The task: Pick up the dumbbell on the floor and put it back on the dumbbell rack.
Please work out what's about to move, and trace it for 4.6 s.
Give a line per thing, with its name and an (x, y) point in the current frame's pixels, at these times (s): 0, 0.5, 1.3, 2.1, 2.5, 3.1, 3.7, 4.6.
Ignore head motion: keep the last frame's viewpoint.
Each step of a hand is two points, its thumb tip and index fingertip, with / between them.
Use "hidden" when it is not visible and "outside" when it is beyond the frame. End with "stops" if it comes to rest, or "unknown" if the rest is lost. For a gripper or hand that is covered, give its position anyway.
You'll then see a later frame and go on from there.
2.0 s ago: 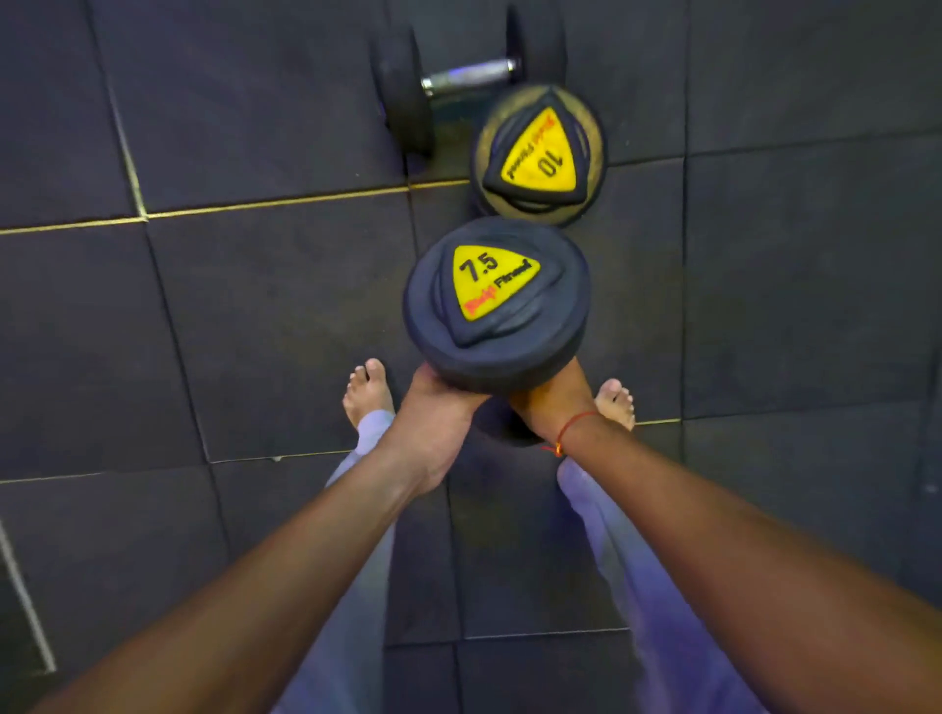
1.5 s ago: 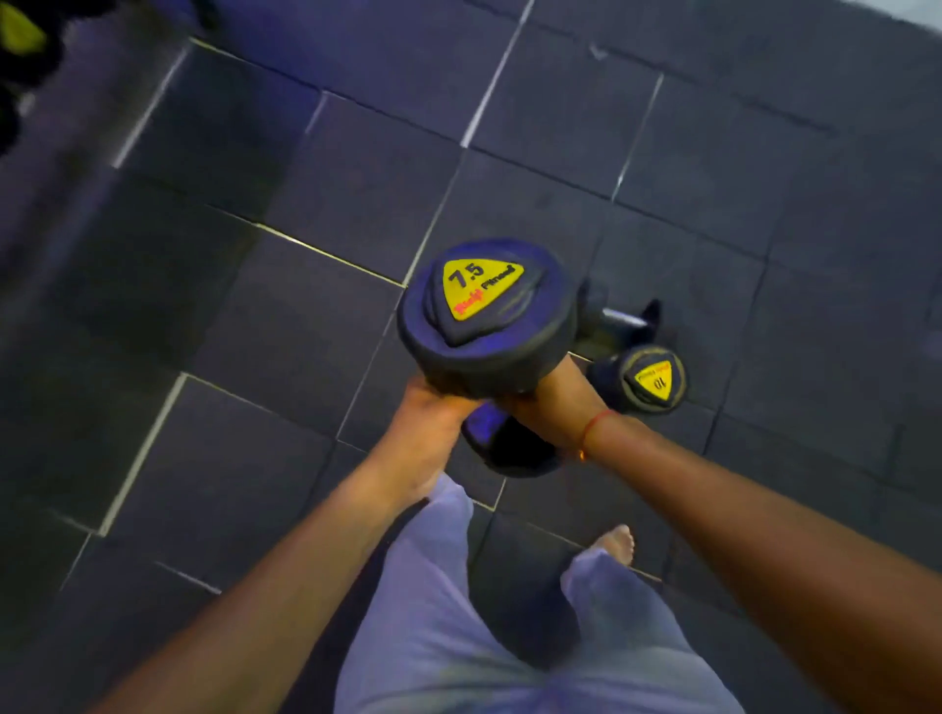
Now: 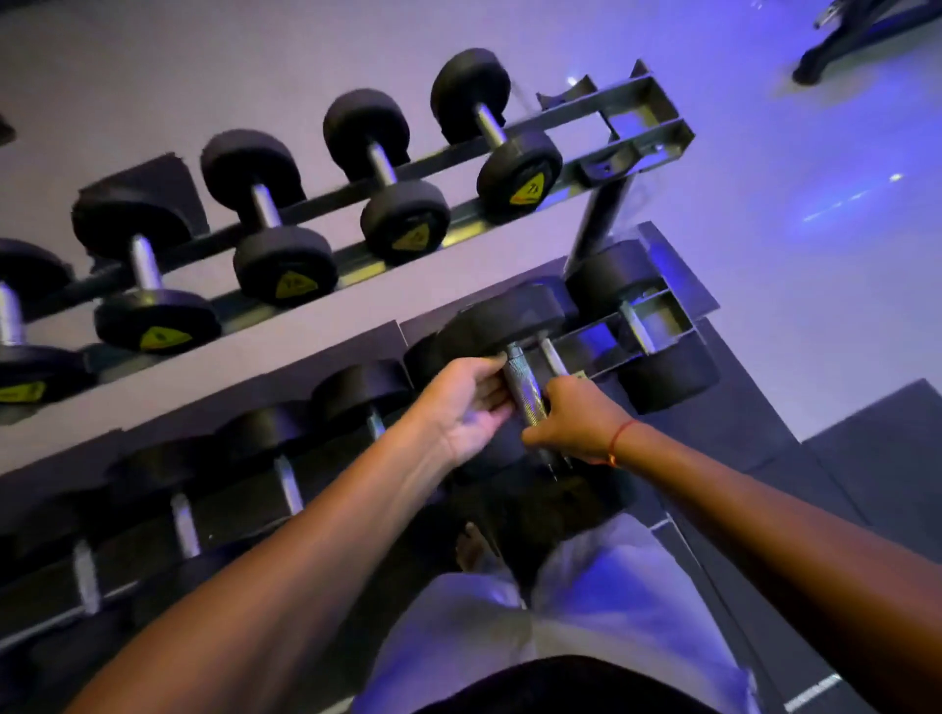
black 7.5 dumbbell: (527, 395) (617, 119) (596, 92) (600, 99) (600, 99) hidden hidden hidden
left hand: (513, 365)/(521, 363) (605, 74)/(612, 68) (589, 49)/(589, 77) (675, 88)/(646, 77) (791, 488)/(753, 395) outside unknown
right hand: (525, 435)/(545, 427) (600, 151)/(621, 143) (587, 113)/(587, 119) (742, 150)/(765, 122) (928, 540)/outside outside unknown

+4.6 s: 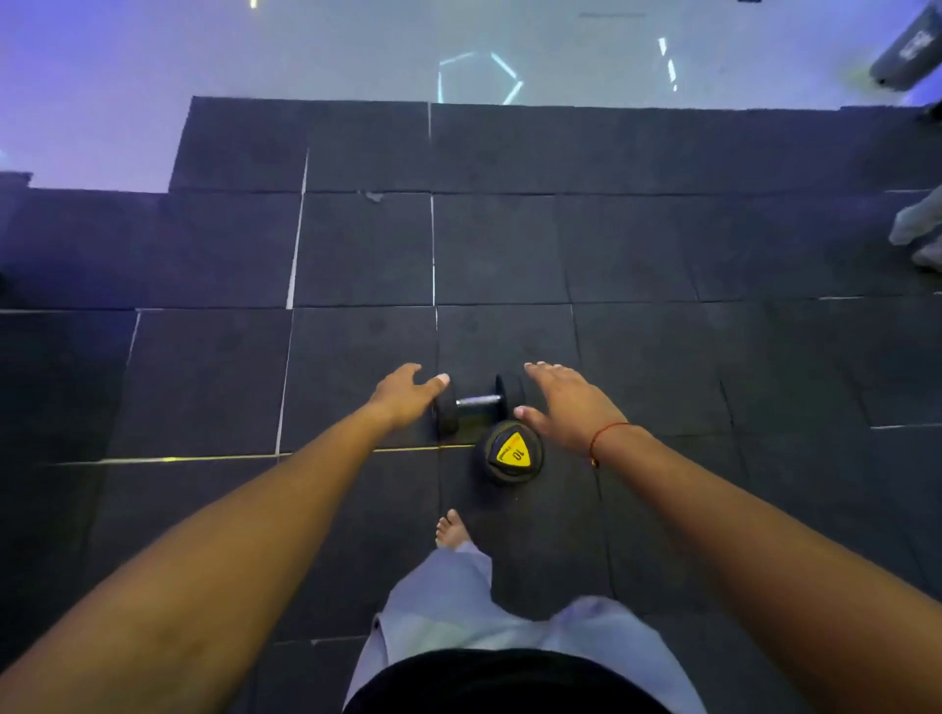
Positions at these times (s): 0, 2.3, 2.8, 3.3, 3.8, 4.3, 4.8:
black 10 dumbbell: (475, 402) hidden outside outside hidden hidden hidden

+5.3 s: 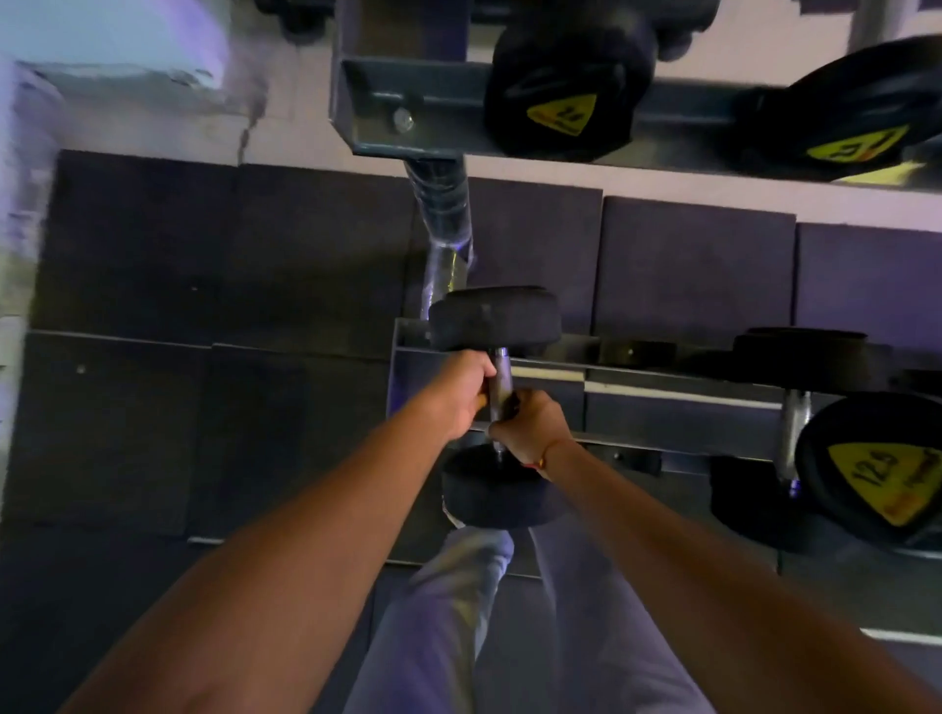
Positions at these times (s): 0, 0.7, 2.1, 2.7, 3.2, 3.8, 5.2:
left hand: (490, 376)/(500, 365) (479, 386)/(486, 385) unknown

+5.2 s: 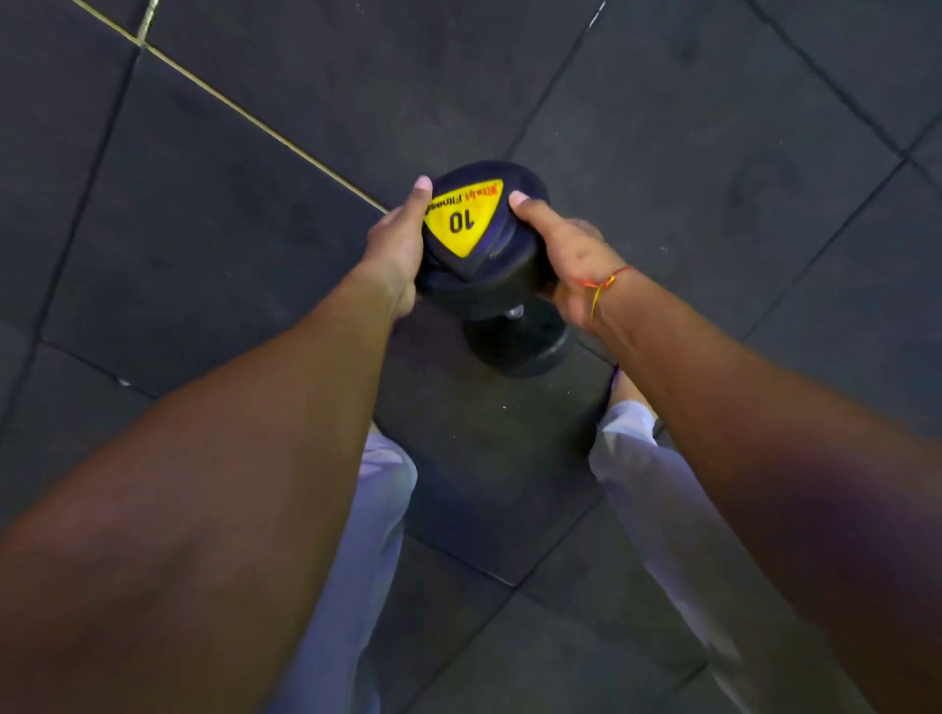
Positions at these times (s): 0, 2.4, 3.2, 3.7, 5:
black 10 dumbbell: (493, 265) hidden hidden hidden outside

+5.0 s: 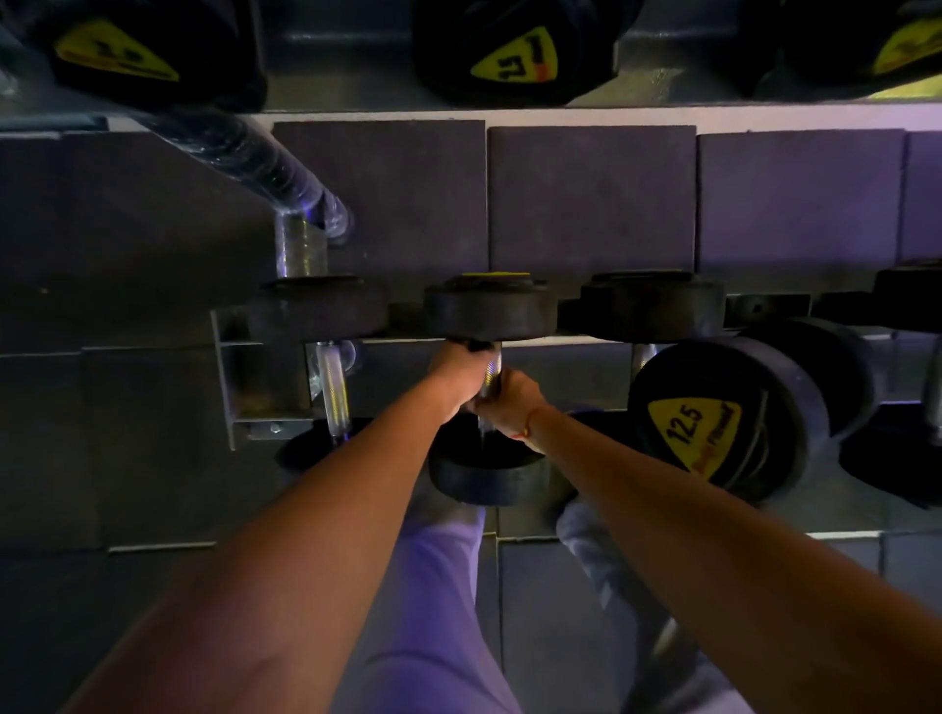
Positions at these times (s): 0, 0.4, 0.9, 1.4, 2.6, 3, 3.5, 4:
black 12.5 dumbbell: (755, 405) (755, 405) (755, 405) (755, 405) (750, 392) (801, 422) (826, 377) (792, 379)
left hand: (497, 343)/(485, 347) (480, 375)/(478, 378) (608, 501)/(614, 504) (831, 600)/(839, 602) (788, 379)/(741, 393) (821, 411)/(787, 415) (848, 346)/(838, 348) (811, 338)/(781, 341)
right hand: (467, 404)/(480, 384) (506, 426)/(518, 396) (659, 565)/(654, 521) (891, 534)/(887, 506) (767, 420)/(743, 389) (807, 445)/(795, 434) (816, 392)/(802, 385) (775, 399)/(777, 391)

